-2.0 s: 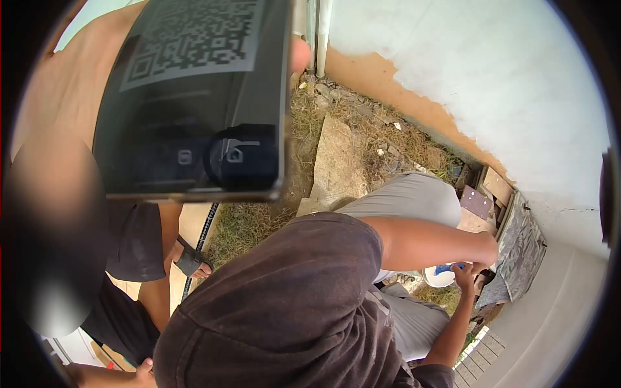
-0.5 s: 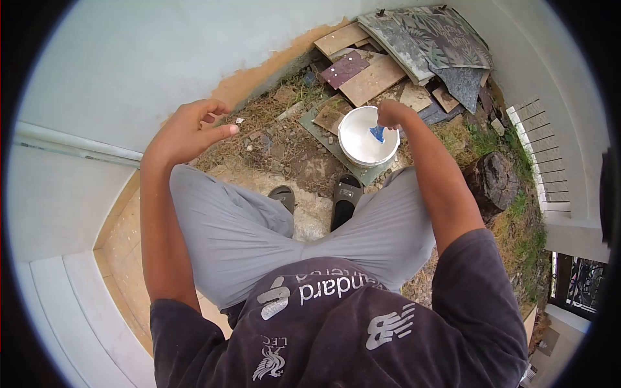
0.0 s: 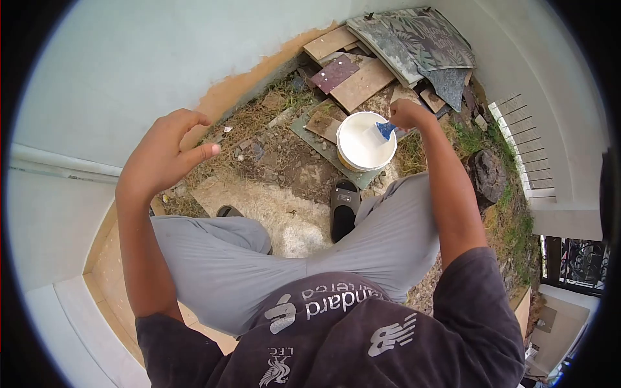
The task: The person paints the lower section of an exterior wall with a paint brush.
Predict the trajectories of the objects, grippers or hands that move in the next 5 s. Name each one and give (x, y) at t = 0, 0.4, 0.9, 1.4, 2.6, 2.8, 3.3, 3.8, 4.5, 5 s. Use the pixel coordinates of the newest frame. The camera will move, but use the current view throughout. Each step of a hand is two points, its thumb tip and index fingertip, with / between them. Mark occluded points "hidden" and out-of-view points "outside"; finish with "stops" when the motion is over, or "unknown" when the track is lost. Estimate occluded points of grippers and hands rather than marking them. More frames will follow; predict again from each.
blue-handled paint brush: (385, 129) (378, 133) (376, 133) (368, 126) (382, 131) (392, 143) (398, 155) (394, 143) (296, 57) (215, 107)
left hand: (214, 151)/(205, 126) (272, 292)/(272, 270) (233, 252)/(232, 233) (214, 227)/(217, 210) (213, 214)/(215, 186) unknown
right hand: (395, 120)/(398, 123) (389, 125)/(389, 125) (384, 123)/(385, 123) (377, 119)/(377, 119) (403, 132)/(399, 134) (412, 145)/(407, 146) (417, 160)/(411, 158) (411, 149)/(404, 146) (299, 72)/(303, 63) (241, 116)/(232, 105)

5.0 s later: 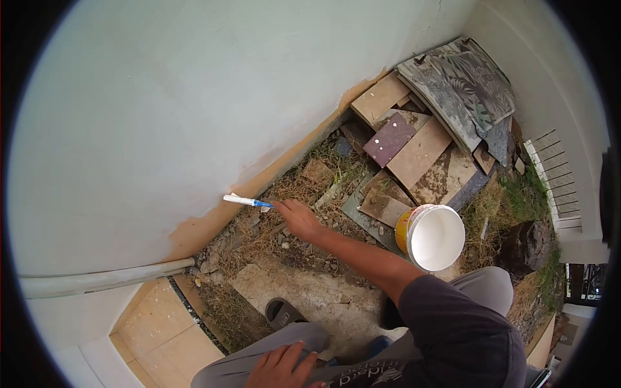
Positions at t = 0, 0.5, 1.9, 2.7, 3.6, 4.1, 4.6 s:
blue-handled paint brush: (254, 203) (363, 115) (246, 187) (362, 107) (389, 83) (379, 89) (287, 188)
left hand: (318, 386)/(309, 357) (317, 385)/(308, 356) outside/(308, 368) outside/(303, 360) (310, 375)/(302, 349) (316, 367)/(308, 339) (337, 375)/(329, 346)
right hand: (289, 213)/(276, 201) (366, 138)/(368, 125) (264, 217)/(260, 197) (368, 128)/(369, 117) (398, 95)/(397, 91) (381, 100)/(381, 97) (311, 199)/(304, 189)

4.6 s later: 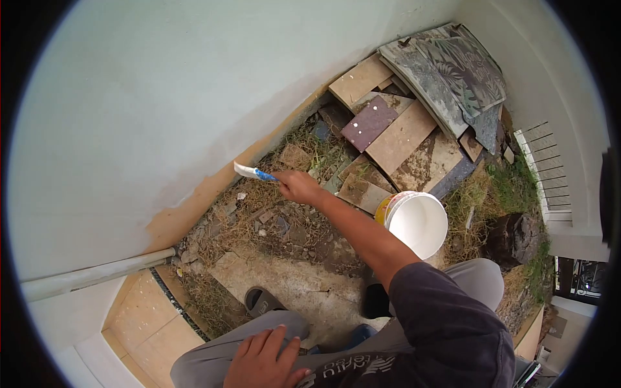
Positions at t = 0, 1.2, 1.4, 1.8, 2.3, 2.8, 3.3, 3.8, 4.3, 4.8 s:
blue-handled paint brush: (259, 175) (411, 223) (417, 223) (438, 224) (446, 224) (438, 231) (438, 236) (440, 234) (453, 236) (463, 234)
left hand: (301, 373)/(292, 343) outside/(275, 367) stops
right hand: (284, 186)/(277, 175) (422, 221)/(422, 218) (428, 220)/(429, 217) (456, 220)/(453, 216) (464, 220)/(463, 215) (452, 225)/(453, 222) (449, 228)/(453, 226) (451, 225)/(456, 225) (468, 224)/(474, 227) (477, 220)/(485, 224)

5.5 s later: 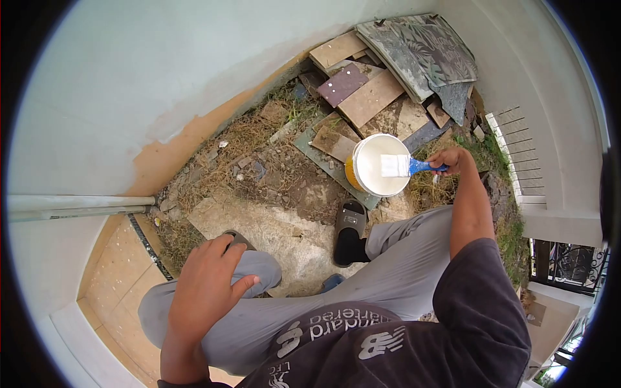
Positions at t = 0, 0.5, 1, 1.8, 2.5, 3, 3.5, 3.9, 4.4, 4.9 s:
blue-handled paint brush: (413, 166) (386, 107) (160, 183) (202, 127) (206, 112) (119, 195) (203, 113) (146, 155) (185, 112) (293, 59)
left hand: (255, 281)/(241, 249) (260, 299)/(247, 264) (258, 324)/(245, 285) (213, 322)/(215, 293) (217, 319)/(219, 293) (231, 310)/(229, 281) (225, 314)/(220, 285) (233, 314)/(229, 281) (240, 322)/(234, 283) (246, 308)/(239, 269)
right hand: (430, 166)/(424, 168) (402, 116)/(392, 112) (177, 190)/(171, 180) (208, 149)/(209, 134) (214, 134)/(213, 120) (138, 205)/(131, 191) (211, 132)/(212, 120) (159, 177)/(156, 162) (204, 125)/(198, 113) (288, 77)/(293, 68)

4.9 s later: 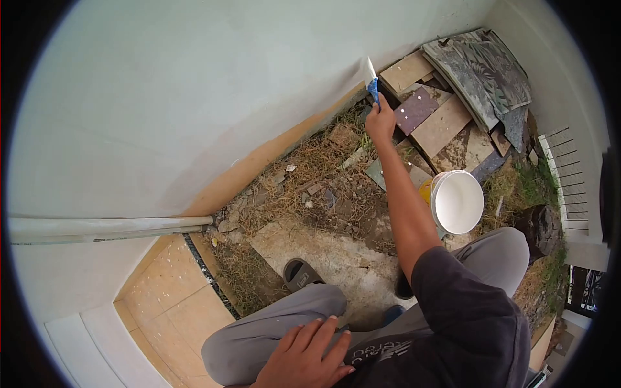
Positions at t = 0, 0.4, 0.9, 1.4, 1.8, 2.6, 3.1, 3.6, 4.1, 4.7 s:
blue-handled paint brush: (374, 85) (253, 168) (404, 64) (296, 127) (260, 195) (477, 204) (453, 203) (470, 198) (476, 204) (473, 211)
left hand: (346, 367)/(345, 334) (355, 355)/(351, 319) (350, 344)/(343, 307) (363, 346)/(363, 309) (375, 358)/(375, 327) (365, 349)/(358, 329) (272, 259)/(254, 234) (227, 239)/(214, 228) stops
right hand: (370, 106)/(373, 96) (285, 179)/(272, 167) (406, 78)/(407, 70) (312, 154)/(307, 136) (294, 199)/(279, 190) (491, 199)/(486, 197) (460, 201)/(462, 197) (484, 193)/(479, 191) (487, 196)/(489, 199) (483, 200)/(485, 201)

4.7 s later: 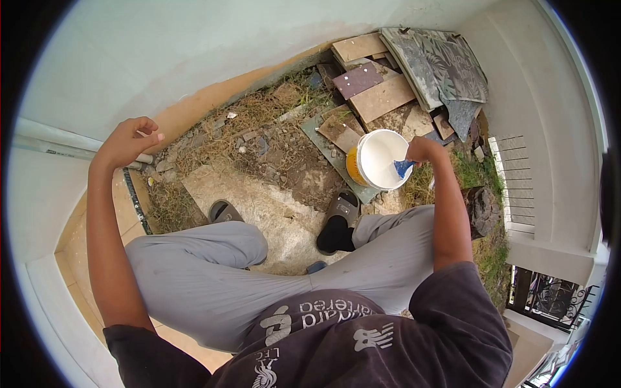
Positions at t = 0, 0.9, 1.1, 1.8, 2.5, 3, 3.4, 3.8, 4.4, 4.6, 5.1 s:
blue-handled paint brush: (401, 167) (406, 155) (407, 151) (412, 155) (410, 161) (407, 153) (404, 159) (407, 160) (411, 159) (412, 160) (412, 136)
left hand: (161, 137)/(154, 132) (163, 137)/(155, 131) (164, 136)/(156, 131) (100, 111)/(92, 110) unknown
right hand: (411, 157)/(414, 160) (418, 150)/(415, 151) (424, 150)/(415, 146) (428, 155)/(423, 151) (428, 162)/(422, 158) (426, 151)/(419, 148) (423, 157)/(417, 155) (422, 161)/(415, 160) (426, 158)/(417, 159) (427, 158)/(419, 160) (425, 136)/(414, 137)

